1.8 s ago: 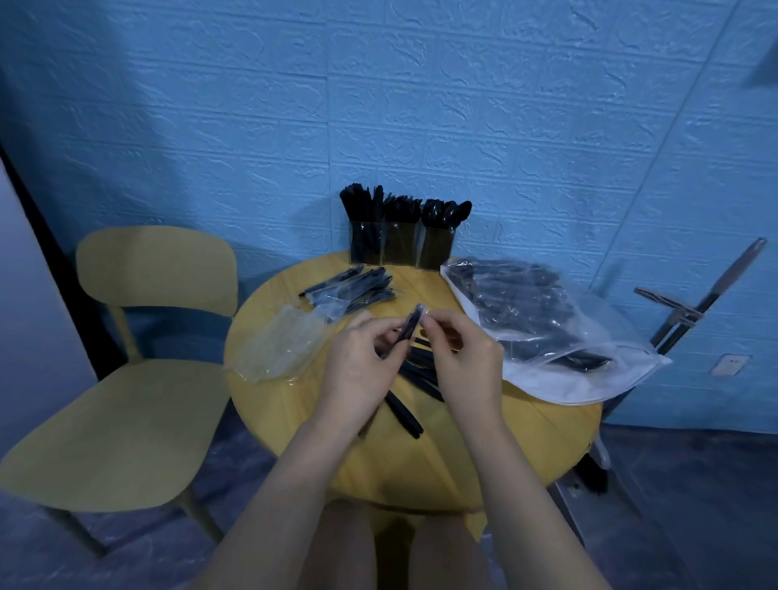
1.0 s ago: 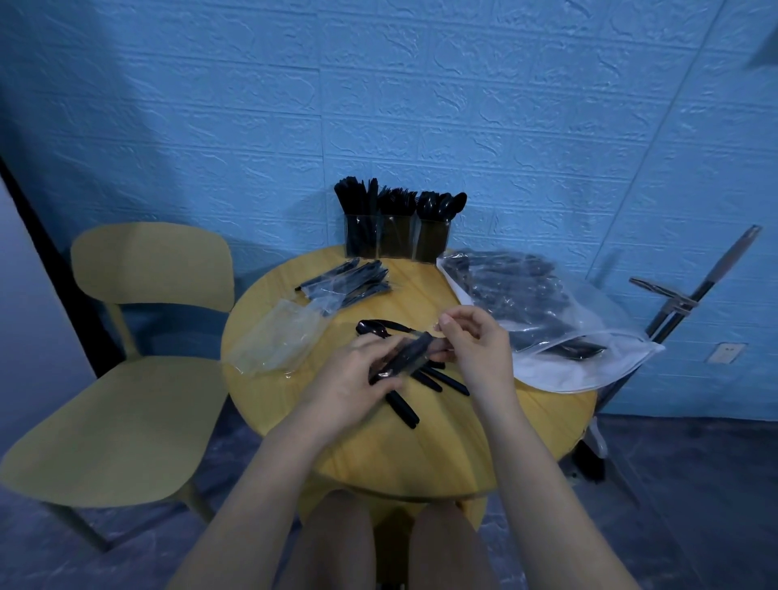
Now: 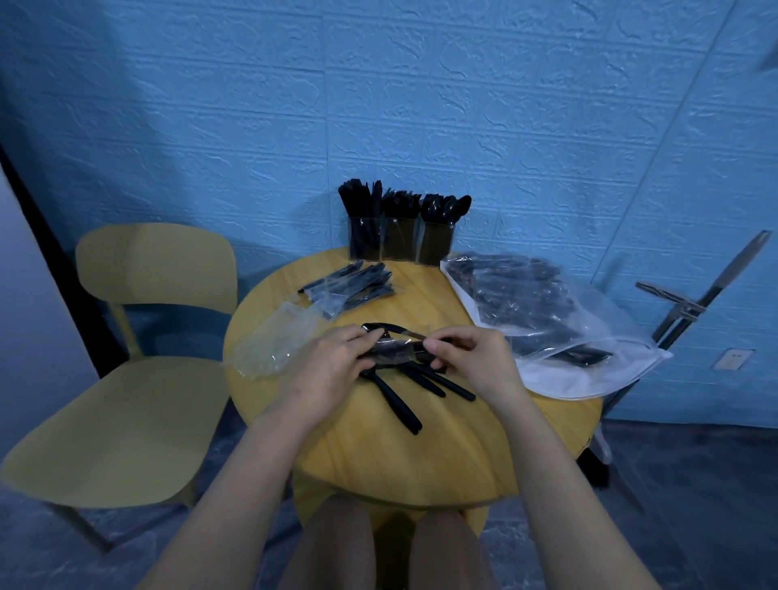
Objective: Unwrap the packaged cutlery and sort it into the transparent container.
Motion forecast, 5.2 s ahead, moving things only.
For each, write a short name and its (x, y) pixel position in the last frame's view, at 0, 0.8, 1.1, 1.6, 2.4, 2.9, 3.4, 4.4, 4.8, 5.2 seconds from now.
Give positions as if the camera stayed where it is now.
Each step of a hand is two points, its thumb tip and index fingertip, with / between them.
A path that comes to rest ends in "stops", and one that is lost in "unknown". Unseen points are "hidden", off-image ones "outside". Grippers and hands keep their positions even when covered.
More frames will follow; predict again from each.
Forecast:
black plastic cutlery set: (391, 353) (420, 318) (418, 338) (404, 340) (408, 334) (408, 334) (408, 334) (408, 334) hidden hidden
clear plastic wrapper: (384, 353) (314, 313) (301, 317) (291, 332) (384, 244) (380, 289) hidden hidden hidden hidden
bunch of empty clear wrappers: (276, 338) (276, 338) (276, 338) (263, 330) (427, 231) (429, 243) (403, 261) (424, 285) stops
black plastic cutlery set: hidden hidden hidden hidden hidden hidden (356, 285) (383, 281) (388, 364) (386, 391)
clear plastic wrapper: hidden hidden hidden hidden hidden hidden (356, 281) (377, 273) (383, 362) (383, 392)
left hand: (374, 354)/(385, 316) (313, 321)/(310, 294) (293, 314)/(287, 299) (301, 344)/(283, 317) (413, 249)/(382, 250) (360, 288)/(367, 269) (340, 285)/(346, 264) (371, 294)/(357, 277) (378, 334)/(382, 314) (390, 350)/(402, 331)
right hand: (426, 344)/(423, 342) (447, 331)/(445, 324) (439, 341)/(441, 336) (419, 347)/(427, 345) (430, 272)/(429, 264) (415, 267)/(445, 253) (404, 273)/(413, 272) (396, 296)/(398, 287) (398, 318)/(394, 292) (401, 332)/(395, 320)

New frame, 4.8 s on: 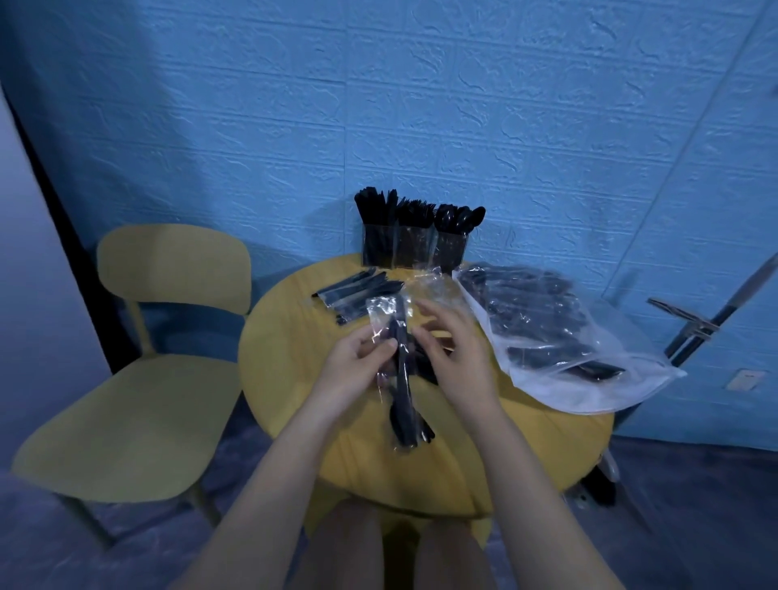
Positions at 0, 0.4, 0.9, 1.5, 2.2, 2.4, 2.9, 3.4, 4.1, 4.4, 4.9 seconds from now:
black plastic cutlery set: (400, 371) (398, 397) (385, 402) (377, 379) (380, 370) (384, 368) (443, 339) (424, 351) stops
clear plastic wrapper: (397, 369) (396, 399) (386, 404) (376, 381) (375, 373) (376, 370) (360, 350) (356, 364) (429, 278) (442, 292) hidden
left hand: (393, 341)/(397, 322) (404, 357)/(417, 339) (405, 395)/(414, 376) (391, 386)/(400, 357) (397, 378)/(407, 349) (389, 379)/(398, 350) (369, 360)/(375, 332) (365, 342)/(363, 328) (366, 301)/(367, 293) (342, 308)/(337, 295) (347, 307)/(344, 302)
right hand: (413, 326)/(410, 300) (416, 340)/(410, 328) (453, 339)/(449, 344) (424, 360)/(411, 357) (426, 368)/(422, 361) (437, 360)/(433, 355) (467, 338)/(468, 335) (446, 358)/(449, 352) (454, 297)/(452, 291) (461, 281)/(463, 277) (413, 293)/(410, 289)

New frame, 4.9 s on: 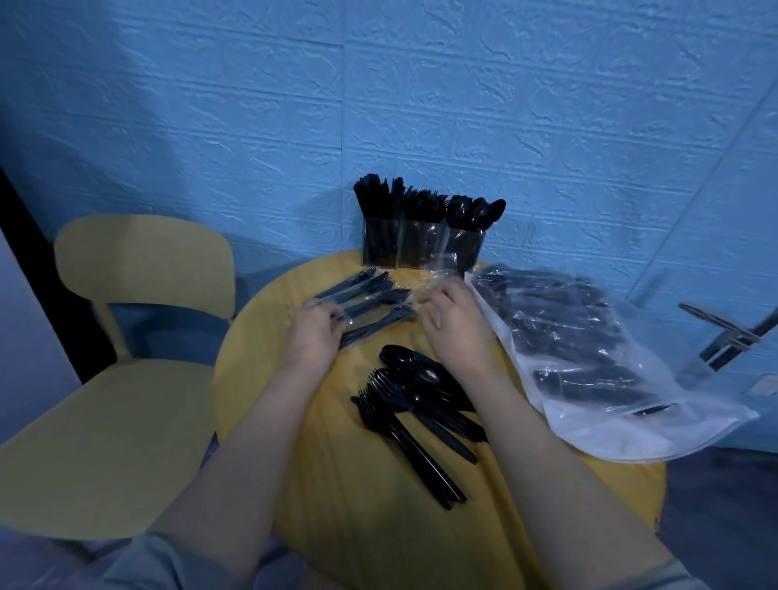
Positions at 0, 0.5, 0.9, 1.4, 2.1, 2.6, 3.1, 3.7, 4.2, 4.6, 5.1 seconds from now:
black plastic cutlery set: (367, 305) (374, 282) (405, 274) (458, 364) (427, 427) (385, 443) (366, 431) (394, 407) (399, 406) (448, 375) (439, 379)
clear plastic wrapper: (367, 305) (374, 282) (406, 275) (461, 367) (430, 436) (388, 455) (369, 445) (388, 419) (385, 413) (301, 377) (370, 379)
left hand: (345, 321)/(342, 313) (343, 259)/(347, 258) (391, 234)/(394, 230) (458, 328)/(432, 281) (447, 449)/(451, 391) (405, 440)/(423, 388) (406, 452)/(433, 405) (406, 415)/(423, 361) (392, 412)/(410, 357) (306, 373)/(303, 343) (385, 348)/(379, 331)
right hand: (424, 307)/(420, 301) (392, 295)/(397, 269) (401, 259)/(411, 222) (458, 291)/(456, 275) (492, 371)/(482, 374) (468, 411)/(464, 413) (438, 436)/(439, 431) (448, 419)/(449, 417) (452, 421)/(445, 411) (494, 395)/(488, 389) (452, 386)/(464, 362)

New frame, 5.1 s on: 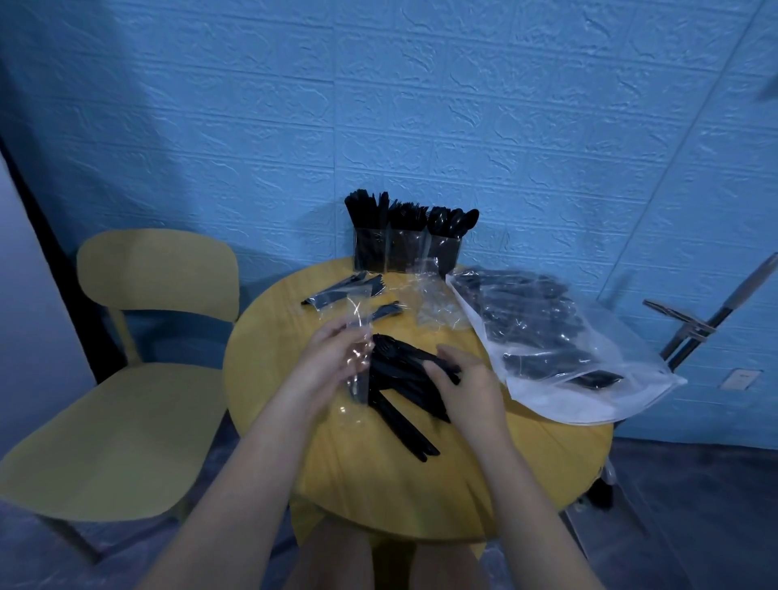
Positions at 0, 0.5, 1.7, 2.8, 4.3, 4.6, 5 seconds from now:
clear plastic wrapper: (356, 353) (433, 278) hidden hidden hidden hidden hidden
black plastic cutlery set: (379, 313) (379, 313) (395, 303) (381, 430) (373, 395) (362, 402) (362, 403)
clear plastic wrapper: (379, 313) (379, 313) (395, 303) (380, 432) (373, 399) (362, 406) (361, 406)
left hand: (369, 330)/(365, 319) (357, 309)/(364, 289) (373, 290)/(392, 287) (383, 359)/(388, 352) (386, 400)/(400, 358) (386, 413)/(401, 370) (384, 409)/(400, 365)
right hand: (426, 361)/(437, 344) (453, 291)/(454, 276) (392, 288)/(381, 283) (392, 368)/(385, 341) (424, 376)/(417, 372) (415, 388)/(405, 378) (412, 405)/(412, 406)

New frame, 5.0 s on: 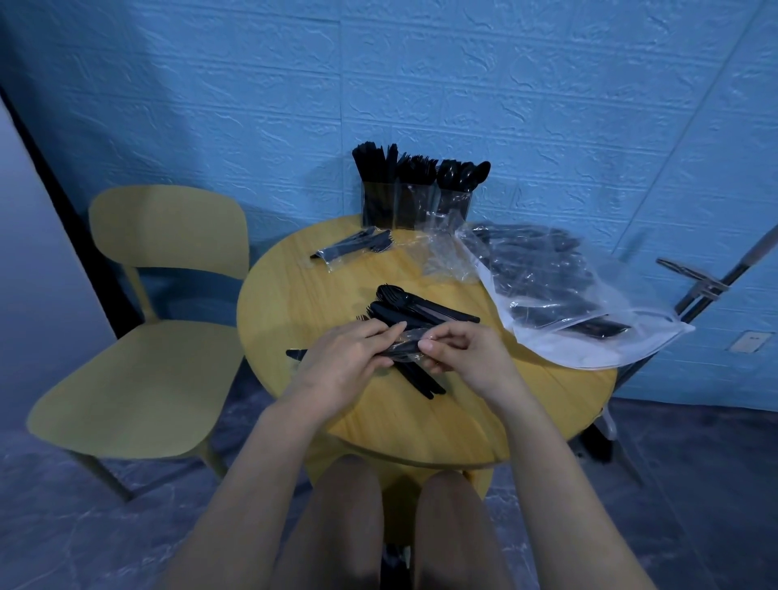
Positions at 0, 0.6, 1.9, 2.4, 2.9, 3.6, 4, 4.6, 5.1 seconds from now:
black plastic cutlery set: (371, 347) (403, 328) (425, 315) (425, 315) (425, 315) hidden hidden hidden hidden
clear plastic wrapper: (371, 347) (375, 329) (437, 229) (443, 251) hidden hidden hidden hidden hidden
black plastic cutlery set: (357, 247) (357, 247) (357, 247) (357, 247) (356, 226) (417, 281) (405, 338) (383, 355) (377, 319)
clear plastic wrapper: (357, 247) (357, 247) (357, 247) (357, 247) (356, 226) (417, 281) (405, 338) (383, 355) (377, 319)
left hand: (393, 350)/(408, 309) (364, 340)/(378, 303) (379, 267)/(367, 257) (331, 259)/(316, 243) (328, 232)/(332, 220) (394, 245)/(393, 234) (394, 271)/(400, 274) (402, 322)/(412, 293) (389, 322)/(395, 286)
right hand: (420, 345)/(419, 346) (457, 321)/(457, 316) (456, 249)/(452, 245) (470, 239)/(467, 242) (421, 241)/(416, 237) (404, 247)/(414, 222) (403, 279)/(403, 255) (441, 270)/(431, 278) (444, 278)/(449, 271)

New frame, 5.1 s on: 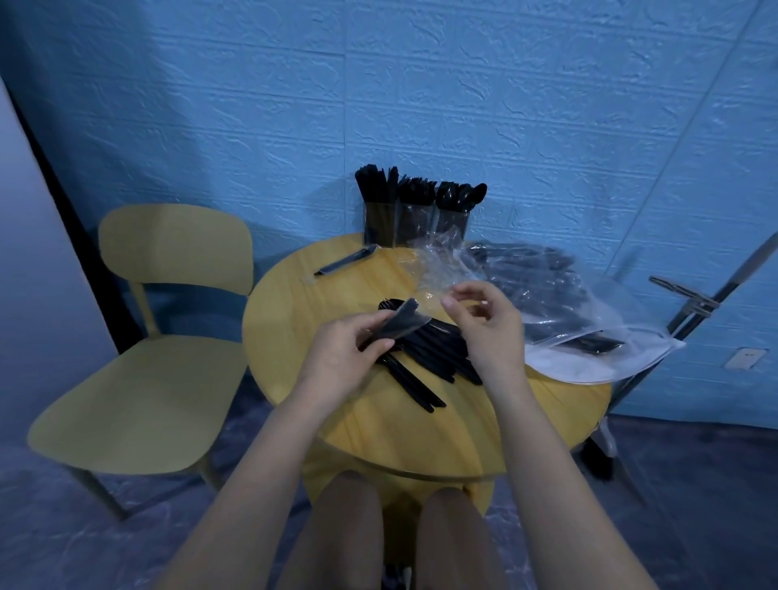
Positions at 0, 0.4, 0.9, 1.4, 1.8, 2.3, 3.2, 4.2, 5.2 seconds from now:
black plastic cutlery set: (379, 335) (372, 339) (385, 338) (389, 340) (391, 352) (395, 335) (440, 302) hidden (435, 345)
clear plastic wrapper: (379, 335) (372, 339) (379, 338) (382, 340) (384, 352) (385, 336) (342, 310) (409, 254) (425, 263)
left hand: (390, 337)/(397, 302) (391, 341)/(401, 306) (395, 337)/(405, 300) (397, 336)/(407, 297) (402, 367)/(407, 313) (392, 338)/(401, 292) (341, 316)/(336, 290) (417, 274)/(401, 261) (326, 270)/(331, 262)
right hand: (444, 296)/(448, 289) (410, 327)/(405, 323) (423, 333)/(425, 327) (428, 330)/(425, 321) (424, 337)/(418, 333) (439, 317)/(432, 316) (486, 304)/(487, 305) (414, 302)/(420, 288) (434, 252)/(440, 241)

